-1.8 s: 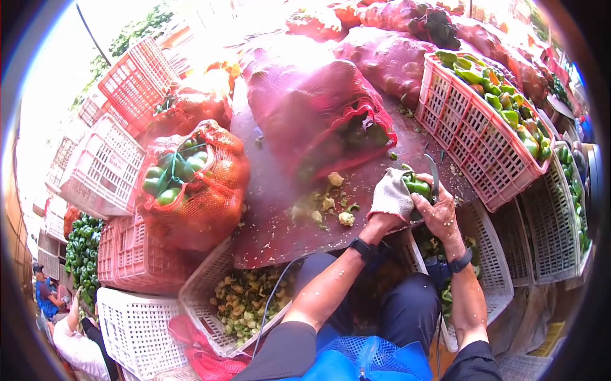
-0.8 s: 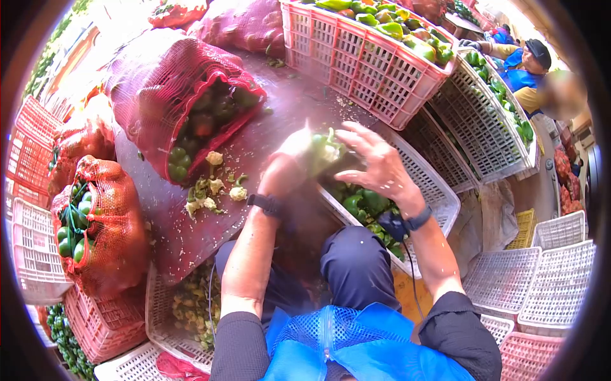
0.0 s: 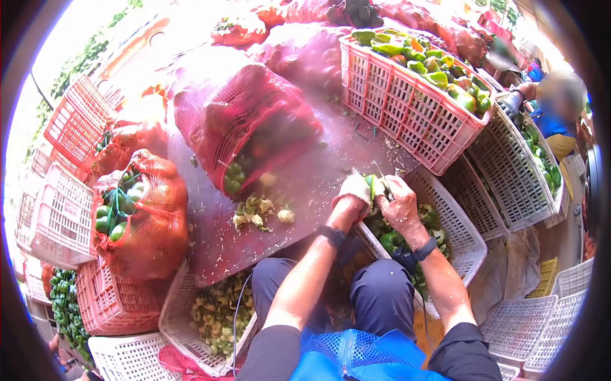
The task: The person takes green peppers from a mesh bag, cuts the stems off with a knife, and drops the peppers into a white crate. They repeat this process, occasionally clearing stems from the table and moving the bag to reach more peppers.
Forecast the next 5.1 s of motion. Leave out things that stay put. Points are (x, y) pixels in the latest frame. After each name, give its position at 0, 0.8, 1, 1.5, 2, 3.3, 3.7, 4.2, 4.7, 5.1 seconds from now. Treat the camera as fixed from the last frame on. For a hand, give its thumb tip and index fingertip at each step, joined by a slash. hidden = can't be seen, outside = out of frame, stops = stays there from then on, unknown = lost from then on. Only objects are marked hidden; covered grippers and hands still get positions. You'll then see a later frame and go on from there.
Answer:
curved knife: (381, 177) (423, 145) (345, 156) (286, 120) hidden (346, 158) (347, 160) (354, 171) (383, 174) (403, 177)
green bell pepper: (373, 188) (405, 202) hidden hidden hidden hidden hidden hidden hidden hidden
green bell pepper: hidden hidden hidden hidden hidden (315, 175) (332, 179) (336, 167) (350, 174) (376, 176)
left hand: (370, 194)/(366, 193) (392, 165)/(396, 172) (347, 170)/(343, 166) (238, 187)/(243, 184) (248, 189)/(252, 178) (304, 163)/(323, 159) (330, 189)/(328, 160) (333, 175)/(322, 154) (348, 173)/(352, 167) (372, 177)/(366, 160)
right hand: (380, 195)/(382, 181) (411, 173)/(416, 157) (348, 175)/(340, 159) (283, 145)/(283, 126) (282, 147)/(279, 119) (326, 197)/(334, 154) (338, 201)/(337, 162) (351, 180)/(348, 194) (363, 183)/(366, 154) (380, 191)/(388, 166)

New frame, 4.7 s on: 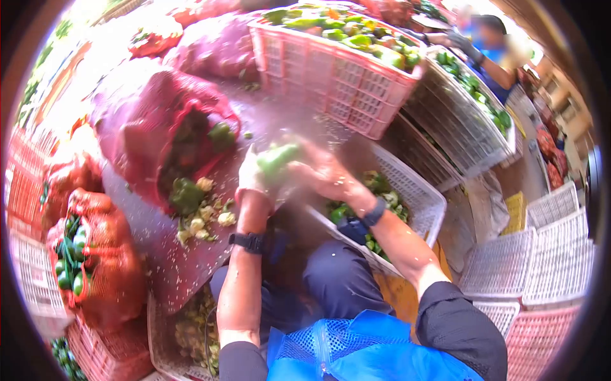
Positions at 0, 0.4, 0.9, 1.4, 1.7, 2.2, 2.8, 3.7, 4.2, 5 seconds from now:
curved knife: (311, 152) (334, 150) (363, 148) hidden hidden hidden (252, 133) (242, 128) (292, 136) (318, 138)
green bell pepper: (278, 160) (305, 156) (329, 172) (322, 169) (328, 171) (333, 177) hidden hidden hidden hidden
green bell pepper: (222, 136) (222, 136) (222, 136) (222, 136) (222, 136) (222, 136) (222, 136) (233, 148) (277, 157) (265, 158)
left hand: (276, 159)/(280, 152) (302, 158)/(291, 141) (314, 168)/(308, 157) (321, 165)/(315, 162) (324, 170)/(312, 163) (324, 181)/(321, 177) (221, 177)/(220, 170) (219, 159)/(211, 148) (261, 153)/(255, 139) (240, 139)/(270, 137)
right hand: (290, 167)/(289, 136) (312, 171)/(315, 143) (335, 175)/(332, 166) (350, 182)/(354, 153) (342, 182)/(341, 165) (373, 153)/(376, 148) (247, 159)/(245, 136) (232, 160)/(229, 138) (284, 178)/(274, 153) (329, 181)/(327, 183)

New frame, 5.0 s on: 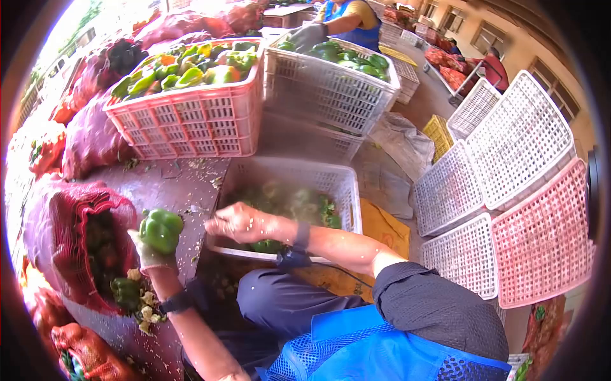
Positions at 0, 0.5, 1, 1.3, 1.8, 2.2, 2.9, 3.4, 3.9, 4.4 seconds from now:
curved knife: (177, 197) (191, 190) (213, 179) (256, 167) hidden hidden (232, 153) (110, 272) (102, 265) (92, 256)
green bell pepper: (161, 230) (185, 217) (202, 217) (184, 215) (214, 215) (206, 211) (239, 218) hidden hidden hidden
green bell pepper: (126, 292) (126, 292) (126, 292) (126, 292) (126, 292) (126, 292) (126, 292) (126, 292) (119, 287) (108, 275)
left hand: (131, 226)/(152, 210) (161, 215)/(165, 205) (193, 212)/(191, 204) (182, 203)/(187, 201) (214, 212)/(216, 209) (209, 230)/(206, 224) (208, 200)/(207, 197) (116, 313)/(113, 311) (119, 314)/(119, 310) (113, 286)/(109, 279)
right hand: (207, 228)/(213, 227) (185, 224)/(181, 198) (203, 215)/(199, 209) (238, 180)/(233, 180) (218, 216)/(200, 199) (207, 209)/(199, 197) (222, 183)/(218, 170) (131, 291)/(119, 266) (125, 300)/(117, 282) (111, 290)/(105, 276)

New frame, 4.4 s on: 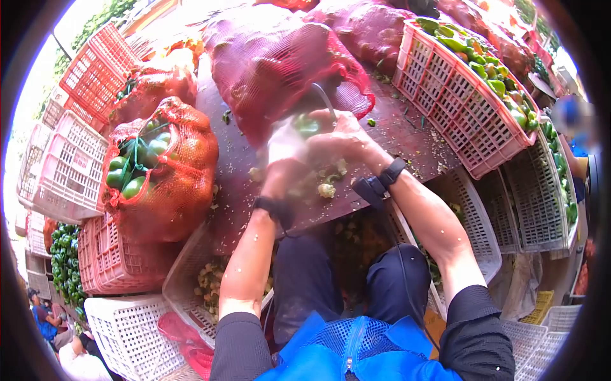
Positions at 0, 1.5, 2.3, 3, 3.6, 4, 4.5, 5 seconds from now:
curved knife: (326, 102) hidden (472, 122) (489, 203) (454, 190) (455, 180) (463, 183) (484, 185)
green bell pepper: (307, 127) (380, 143) (445, 130) (423, 198) (435, 199) (439, 184) (435, 183) (439, 228)
left hand: (307, 138)/(305, 129) (356, 120)/(379, 124) (435, 136)/(441, 114) (429, 173)/(433, 173) (438, 193)/(438, 184) (444, 195)/(440, 194) (444, 198)/(438, 191) (441, 199)/(442, 185)
right hand: (314, 142)/(311, 125) (410, 201)/(417, 197) (443, 156)/(449, 120) (473, 213)/(475, 194) (445, 210)/(448, 194) (447, 191)/(449, 185) (447, 192)/(450, 186) (464, 196)/(470, 183)

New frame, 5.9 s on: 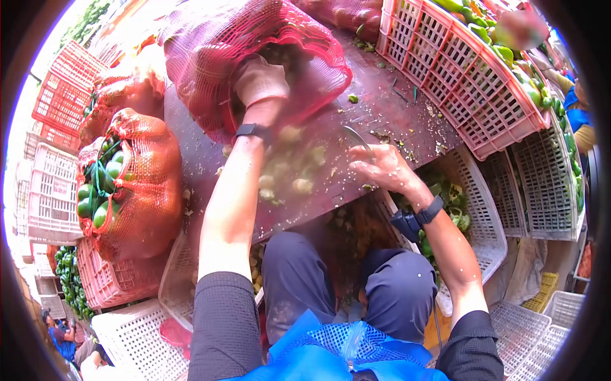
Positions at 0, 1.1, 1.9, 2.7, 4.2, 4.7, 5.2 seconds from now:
curved knife: (359, 139) (368, 120) (389, 111) (382, 188) (485, 180) hidden hidden
green bell pepper: hidden (330, 135) (346, 129) (331, 126) (430, 189) (434, 201) (436, 191)
left hand: (277, 67)/(263, 72) (312, 131)/(311, 121) (346, 133)/(344, 121) (337, 132)/(332, 110) (420, 180)/(421, 169) (398, 198)/(407, 186) (427, 195)/(426, 187)
right hand: (354, 167)/(352, 154) (344, 150)/(354, 116) (359, 165)/(370, 114) (392, 195)/(390, 202) (462, 194)/(462, 179) (446, 220)/(457, 184) (449, 201)/(452, 179)

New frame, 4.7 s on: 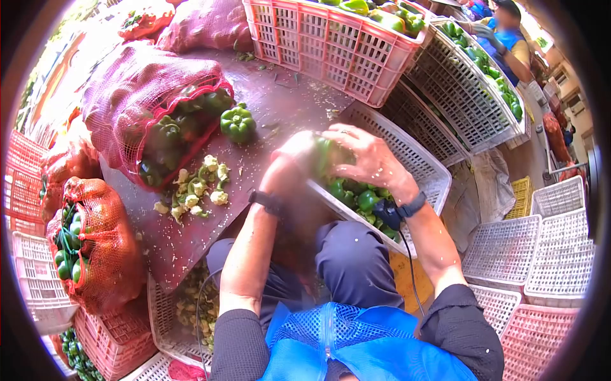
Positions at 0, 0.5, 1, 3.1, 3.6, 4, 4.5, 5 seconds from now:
curved knife: hidden hidden hidden (282, 156) (282, 121) (302, 111) (329, 98) hidden
green bell pepper: (327, 156) (329, 148) (343, 155) hidden hidden hidden hidden hidden
green bell pepper: (238, 124) (238, 124) (238, 124) (255, 135) (277, 142) (283, 135) (291, 143) (311, 145)
left hand: (300, 169)/(306, 156) (328, 156)/(325, 150) (345, 167)/(341, 160) (233, 145)/(234, 138) (244, 135)/(249, 129) (280, 138)/(277, 122) (287, 144)/(286, 128) (306, 155)/(314, 140)
right hand: (339, 166)/(332, 131) (340, 150)/(334, 130) (368, 130)/(369, 117) (284, 162)/(296, 178) (269, 150)/(262, 121) (278, 149)/(272, 128) (314, 133)/(303, 125) (328, 153)/(323, 123)

